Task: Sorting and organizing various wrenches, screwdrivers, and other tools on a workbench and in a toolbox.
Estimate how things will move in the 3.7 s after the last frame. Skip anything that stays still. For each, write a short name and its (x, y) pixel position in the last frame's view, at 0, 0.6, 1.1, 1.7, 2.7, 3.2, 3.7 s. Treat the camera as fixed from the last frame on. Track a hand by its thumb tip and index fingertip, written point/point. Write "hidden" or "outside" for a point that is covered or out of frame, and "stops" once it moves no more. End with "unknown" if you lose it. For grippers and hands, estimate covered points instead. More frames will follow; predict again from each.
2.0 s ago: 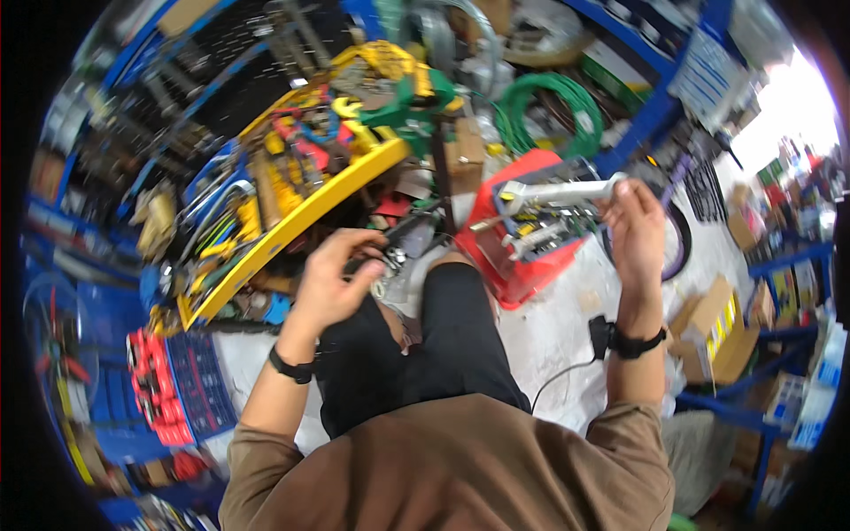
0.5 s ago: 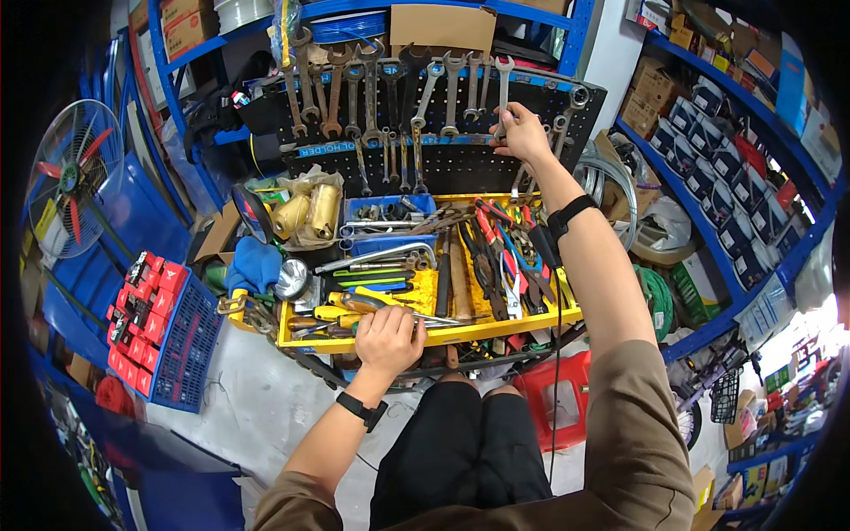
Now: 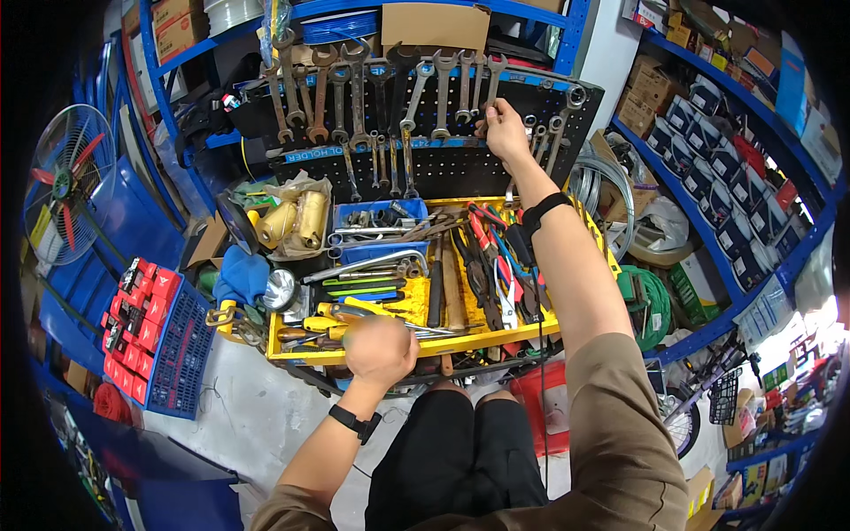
left hand: (409, 331)/(400, 331) (408, 328)/(399, 327) (397, 320)/(391, 316) (241, 370)/(234, 355) (86, 360)/(79, 349) (61, 360)/(56, 360) unknown
right hand: (487, 104)/(480, 106) (468, 124)/(488, 107) (589, 381)/(583, 362) (658, 402)/(663, 397) (653, 386)/(654, 377) (628, 404)/(630, 400) (638, 400)/(637, 396)

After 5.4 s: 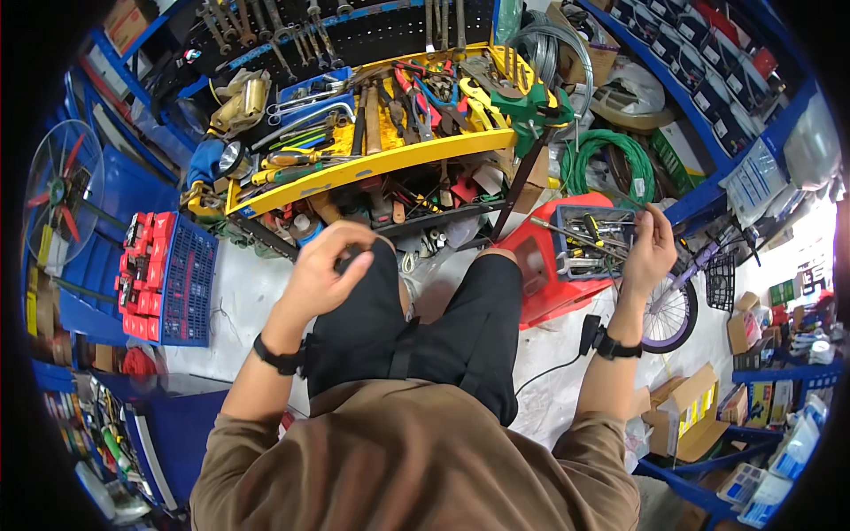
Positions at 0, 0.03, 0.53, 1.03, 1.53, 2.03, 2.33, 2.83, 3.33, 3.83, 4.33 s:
long thin metal rod: (630, 223) (630, 227) (456, 219) (327, 185) (338, 93) (338, 117) (338, 121) (340, 111) (342, 81) (354, 85) hidden
left hand: (362, 251)/(363, 237) (374, 251)/(375, 235) (380, 248)/(382, 231) (287, 220)/(296, 214) (281, 160)/(267, 156) (279, 161)/(266, 158) (280, 160)/(269, 159) (281, 160)/(271, 160) (281, 161)/(271, 161) (282, 162)/(270, 161) (272, 156)/(263, 156)
right hand: (645, 209)/(645, 201) (649, 211)/(646, 202) (562, 205)/(547, 181) (367, 148)/(365, 136) (380, 65)/(379, 69) (378, 94)/(372, 99) (373, 95)/(369, 101) (375, 86)/(373, 89) (357, 57)/(366, 55) (377, 78)/(378, 60) (520, 169)/(519, 161)

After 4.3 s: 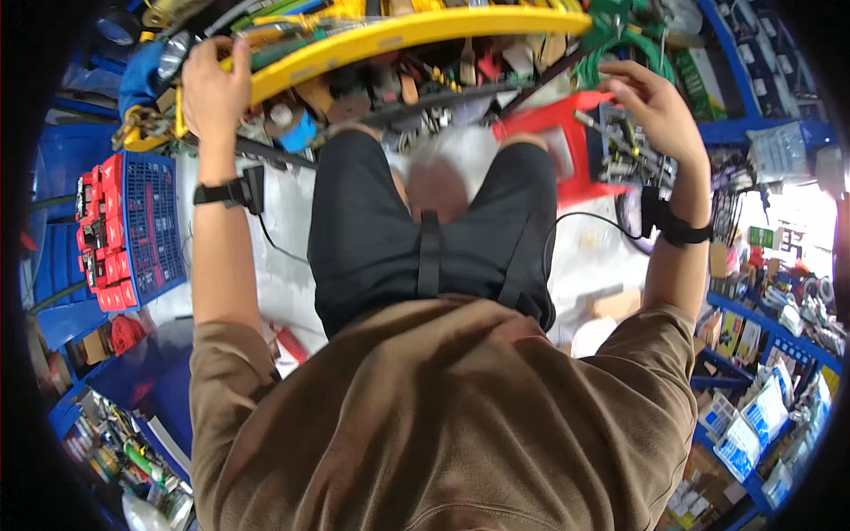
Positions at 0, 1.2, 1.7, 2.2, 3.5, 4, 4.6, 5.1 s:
long yellow and black screwdriver: hidden (627, 148) (673, 138) (731, 150) (232, 30) (252, 0) (180, 67) (146, 159)
right hand: (612, 81)/(604, 67) (627, 141)/(632, 138) (680, 124)/(689, 123) (744, 153)/(753, 155) outside (345, 18)/(341, 12) (335, 26)/(334, 19) (325, 42)/(339, 28)

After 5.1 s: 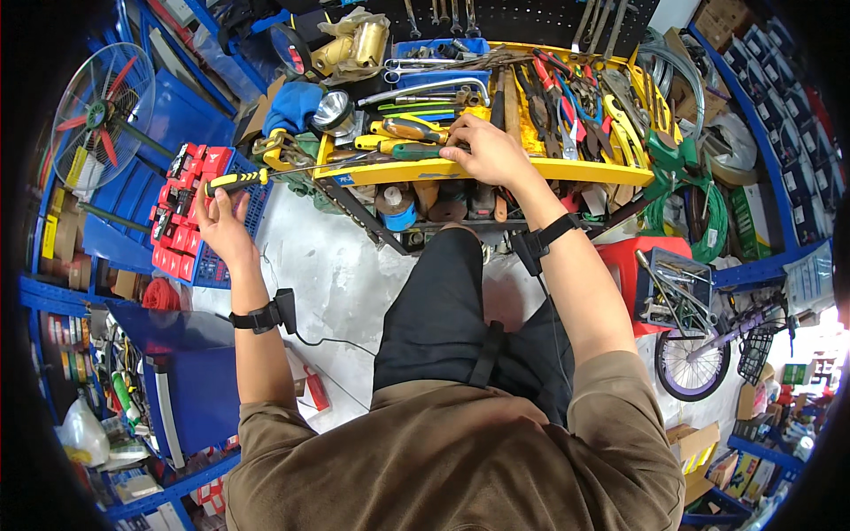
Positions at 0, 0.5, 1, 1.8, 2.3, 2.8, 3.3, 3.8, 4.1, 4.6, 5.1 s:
long yellow and black screwdriver: (268, 175) (298, 170) (317, 165) (381, 154) hidden hidden hidden hidden hidden (373, 160) (373, 160)
green-handled screwdriver: (428, 151) (439, 138) (437, 144) (436, 149) hidden hidden hidden hidden hidden (451, 147) (451, 147)
large offset ring wrench: hidden hidden hidden hidden hidden hidden (678, 303) (677, 294) (711, 293) (726, 245) outside
left hand: (220, 185)/(209, 176) (253, 177)/(244, 168) (274, 169)/(268, 160) (404, 133)/(396, 104) (407, 125)/(408, 101) (401, 123)/(399, 99) (395, 125)/(393, 101) (401, 129)/(400, 104) (399, 128)/(398, 103) (418, 137)/(410, 114) (434, 131)/(422, 119)
right hand: (445, 149)/(457, 139) (447, 142)/(458, 129) (445, 149)/(458, 131) (448, 142)/(457, 133) (463, 148)/(470, 128) (717, 291)/(720, 290) (686, 298)/(689, 291) (685, 291)/(687, 289) (715, 293)/(718, 289) (730, 301)/(727, 293) outside

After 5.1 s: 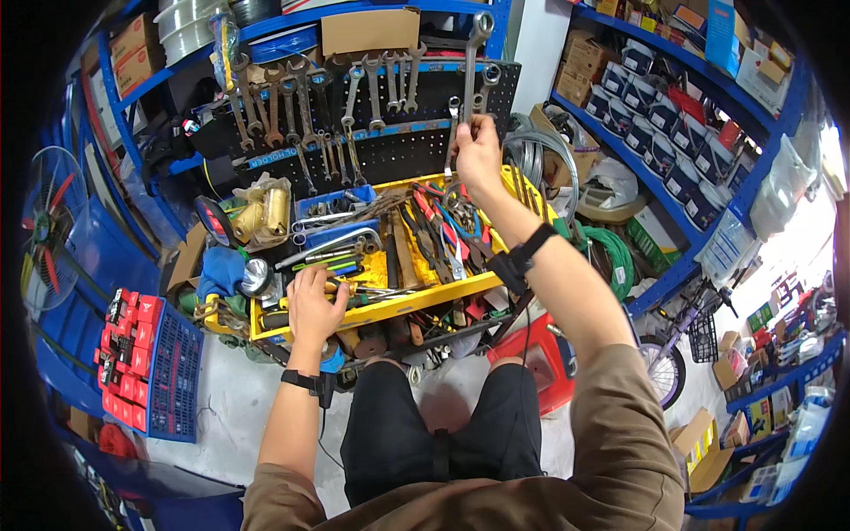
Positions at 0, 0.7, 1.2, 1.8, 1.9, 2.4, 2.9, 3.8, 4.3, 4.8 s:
large offset ring wrench: (469, 101) (514, 93) (594, 147) (639, 218) (634, 219) (626, 213) (538, 117) (478, 113) stops
small shiny ring wrench: (452, 133) (452, 133) (452, 133) (445, 145) (443, 146) (445, 149) (436, 142) stops
left hand: (341, 284)/(329, 274) (344, 287)/(334, 271) (445, 133)/(436, 112) (464, 120)/(461, 88) (462, 119)/(460, 88) (452, 118)/(450, 90) (456, 126)/(446, 85) (344, 278)/(329, 263) (340, 280)/(333, 275) (342, 281)/(336, 278)
right hand: (457, 122)/(459, 122) (505, 97)/(501, 103) (591, 159)/(577, 153) (633, 243)/(622, 231) (628, 244)/(617, 233) (619, 238)/(608, 227) (535, 123)/(530, 118) (477, 121)/(480, 121) stops

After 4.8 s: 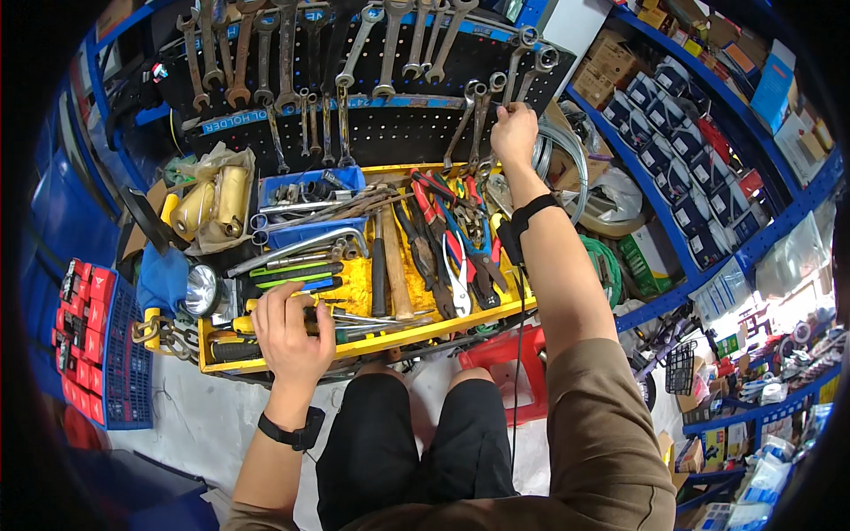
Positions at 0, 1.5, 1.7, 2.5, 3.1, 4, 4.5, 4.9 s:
large offset ring wrench: (509, 96) (494, 109) (495, 109) (502, 104) stops
right hand: (500, 106)/(508, 105) (488, 120)/(490, 119) (490, 120)/(489, 119) (489, 125)/(496, 126) (461, 142)/(465, 146) (473, 188)/(471, 181) (469, 174)/(482, 176) (472, 149)/(489, 154)

